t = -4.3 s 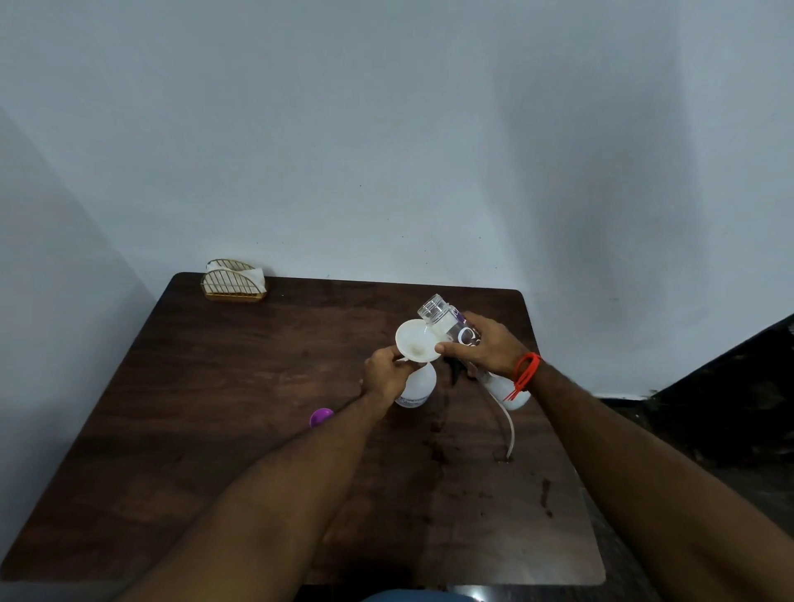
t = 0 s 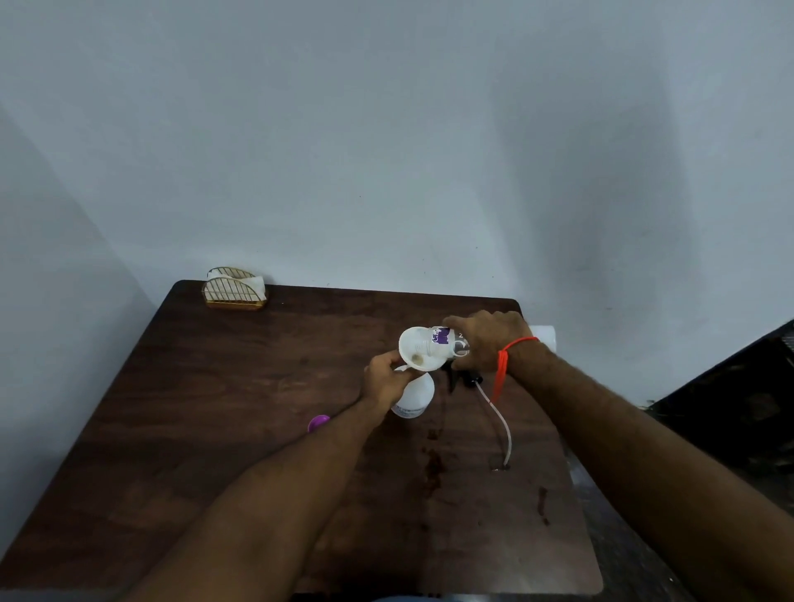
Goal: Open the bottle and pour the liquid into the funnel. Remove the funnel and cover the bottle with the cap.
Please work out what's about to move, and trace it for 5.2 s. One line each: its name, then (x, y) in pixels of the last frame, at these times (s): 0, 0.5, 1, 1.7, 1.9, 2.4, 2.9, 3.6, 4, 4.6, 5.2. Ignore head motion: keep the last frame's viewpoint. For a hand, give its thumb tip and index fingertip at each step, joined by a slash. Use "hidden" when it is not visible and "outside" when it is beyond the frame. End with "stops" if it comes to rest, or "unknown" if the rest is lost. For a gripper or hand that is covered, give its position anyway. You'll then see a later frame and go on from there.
clear bottle with purple print: hidden (489, 344) (495, 337) (499, 353) (491, 352) (488, 352) (468, 308) (312, 282) (293, 285) stops
white plastic funnel: (423, 350) (419, 350) (419, 346) (420, 347) (409, 345) (397, 314) (372, 300) (289, 350) (256, 335) (295, 324) (359, 287)
left hand: (426, 369)/(414, 358) (424, 369)/(413, 359) (426, 366)/(413, 358) (426, 367)/(409, 354) (426, 365)/(408, 358) (414, 337)/(410, 343) (399, 316)/(381, 306) (315, 353)/(309, 352) (280, 335)/(276, 340) (315, 332)/(305, 337) (336, 395)/(314, 381)

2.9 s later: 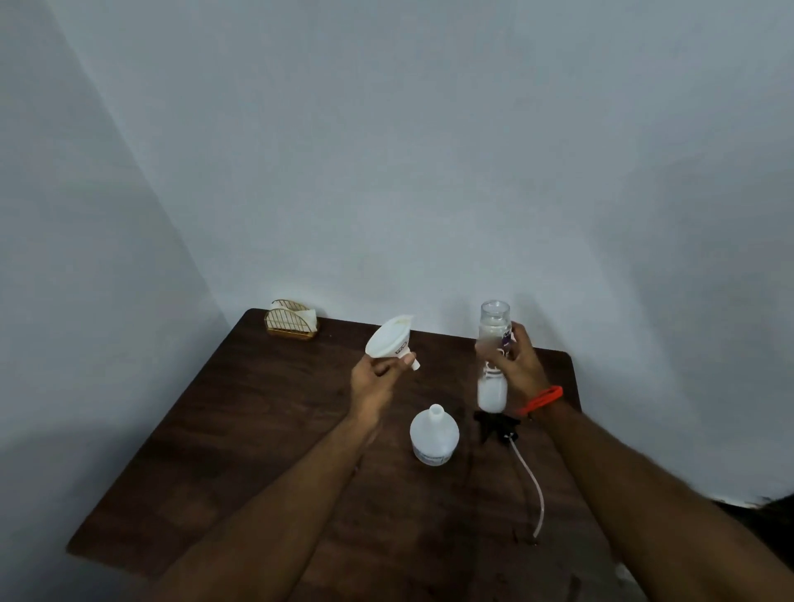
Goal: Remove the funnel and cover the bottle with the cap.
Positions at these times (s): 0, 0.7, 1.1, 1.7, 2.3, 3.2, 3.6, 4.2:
clear bottle with purple print: (494, 357) (352, 319) (337, 321) stops
white plastic funnel: (392, 341) (324, 387) (301, 372) (335, 363) (400, 331) (388, 339) stops
purple bottle cap: (341, 456) (341, 456) (341, 456) (341, 456) (341, 456) (369, 407) (382, 385) (344, 286)
left hand: (415, 359)/(402, 348) (341, 386)/(338, 385) (314, 367)/(312, 370) (345, 367)/(337, 370) (359, 431)/(344, 414) (350, 444)/(354, 433) (376, 371)/(384, 364) (335, 317)/(324, 311)
right hand: (477, 352)/(490, 332) (344, 325)/(356, 301) (331, 325)/(340, 301) (342, 330)/(337, 315) (393, 325)/(402, 331) (432, 325)/(440, 321) (393, 361)/(390, 352) (343, 306)/(342, 285)

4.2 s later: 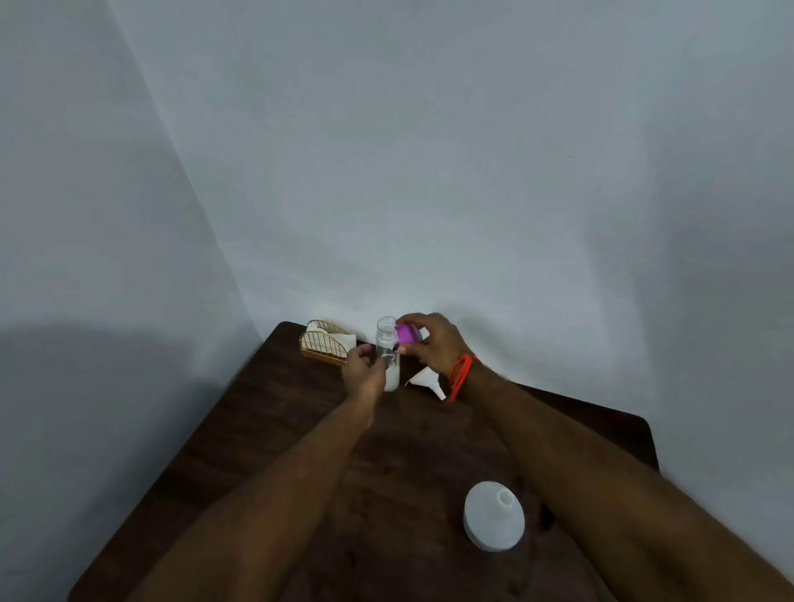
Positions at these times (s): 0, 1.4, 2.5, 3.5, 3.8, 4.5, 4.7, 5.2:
purple bottle cap: (407, 333) (384, 322) (386, 321) (386, 326) stops
left hand: (387, 360)/(373, 349) (403, 345)/(384, 330) (399, 341)/(386, 331) (404, 341)/(381, 329) (406, 350)/(376, 334) (398, 349)/(378, 337) (398, 353)/(379, 339) (392, 362)/(357, 337)
right hand: (400, 352)/(400, 325) (393, 328)/(399, 324) (376, 334)/(381, 315) (409, 305)/(429, 341) (452, 334)/(463, 366) (496, 369)/(511, 403) (501, 379)/(520, 412) (569, 468)/(578, 473)

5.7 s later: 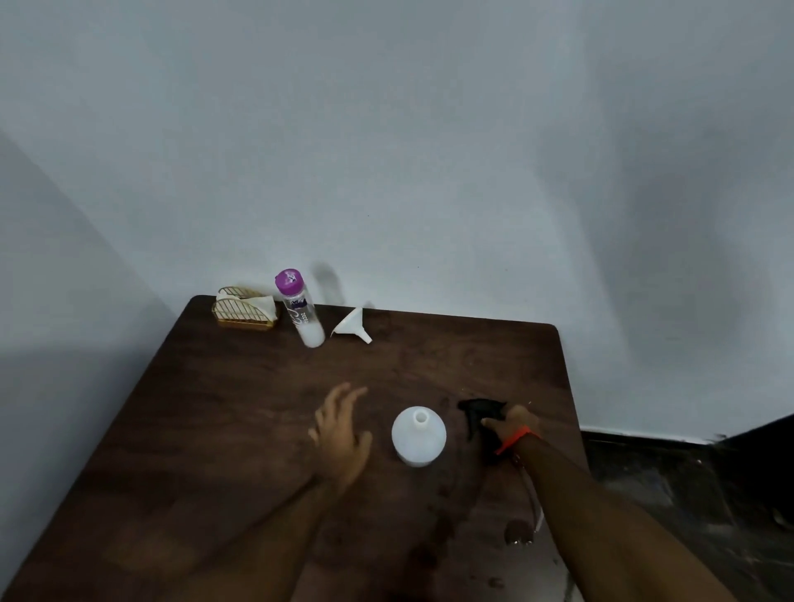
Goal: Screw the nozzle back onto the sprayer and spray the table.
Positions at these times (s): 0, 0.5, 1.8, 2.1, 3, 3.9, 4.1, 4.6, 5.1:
black spray nozzle with tube: (485, 416) (452, 330) (416, 337) (397, 362) (414, 408) stops
left hand: (366, 443)/(366, 391) (432, 431)/(416, 406) (431, 427)/(410, 409) (430, 426)/(409, 417) (419, 431)/(409, 413) stops
right hand: (479, 420)/(497, 419) (456, 349)/(460, 333) (420, 358)/(413, 339) (398, 381)/(398, 355) (410, 430)/(419, 412) (402, 427)/(425, 412) (406, 428)/(415, 405) (415, 427)/(418, 406) (410, 431)/(412, 404)

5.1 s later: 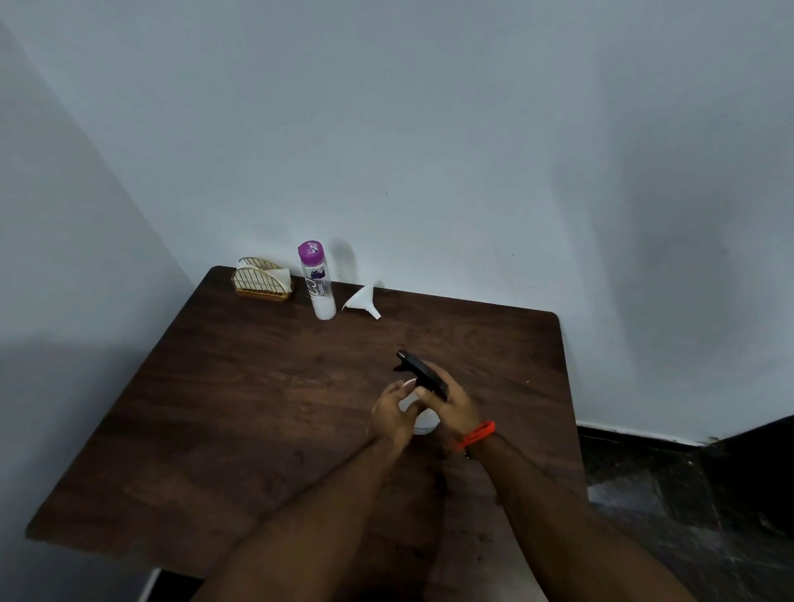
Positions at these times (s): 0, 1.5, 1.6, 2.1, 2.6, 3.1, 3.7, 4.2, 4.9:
white spray bottle body: (421, 415) (491, 461) (491, 462) (521, 464) (514, 472) (538, 457) (516, 458) (465, 412) (412, 365)
black spray nozzle with tube: (422, 372) (424, 417) (424, 417) (456, 408) (455, 426) (477, 399) (468, 397) (473, 355) (424, 308)
left hand: (420, 398)/(411, 382) (395, 475)/(399, 469) (396, 476)/(401, 471) (398, 477)/(405, 481) (415, 499)/(423, 504) (408, 505)/(416, 515) (416, 501)/(423, 512) (414, 459)/(422, 459) (427, 368)/(402, 340)
right hand: (415, 392)/(418, 369) (410, 429)/(414, 431) (409, 429)/(408, 428) (437, 422)/(447, 418) (440, 437)/(447, 436) (457, 411)/(456, 406) (446, 407)/(442, 397) (453, 352)/(448, 339) (392, 325)/(408, 303)

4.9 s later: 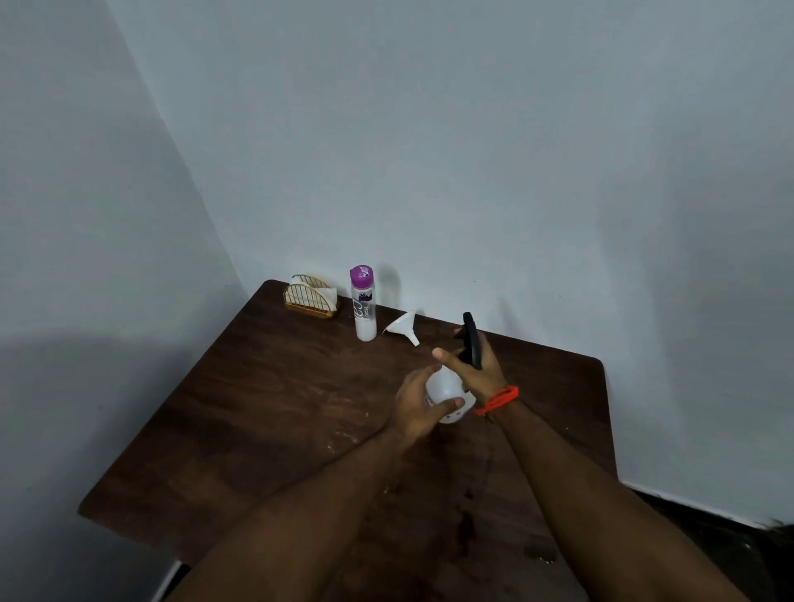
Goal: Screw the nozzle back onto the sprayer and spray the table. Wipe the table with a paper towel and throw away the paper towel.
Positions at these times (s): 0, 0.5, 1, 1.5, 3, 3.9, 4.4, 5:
white spray bottle body: (449, 395) (455, 357) (480, 344) stops
black spray nozzle with tube: (469, 340) (468, 314) (488, 306) stops
white paper towel: (311, 295) (311, 295) (311, 295) (311, 295) (311, 295) (311, 292) (296, 255) (315, 321)
left hand: (466, 401)/(443, 369) (448, 353)/(446, 339) (476, 351)/(472, 336) (488, 359)/(481, 343) (296, 338)/(302, 333) (283, 321)/(289, 316) (282, 310)/(287, 306) (295, 320)/(292, 324)
right hand: (436, 353)/(452, 334) (455, 339)/(467, 329) (483, 328)/(488, 314) (486, 328)/(493, 304) (326, 339)/(319, 334) (324, 291)/(332, 292) (312, 257)/(319, 254) (326, 298)/(333, 295)

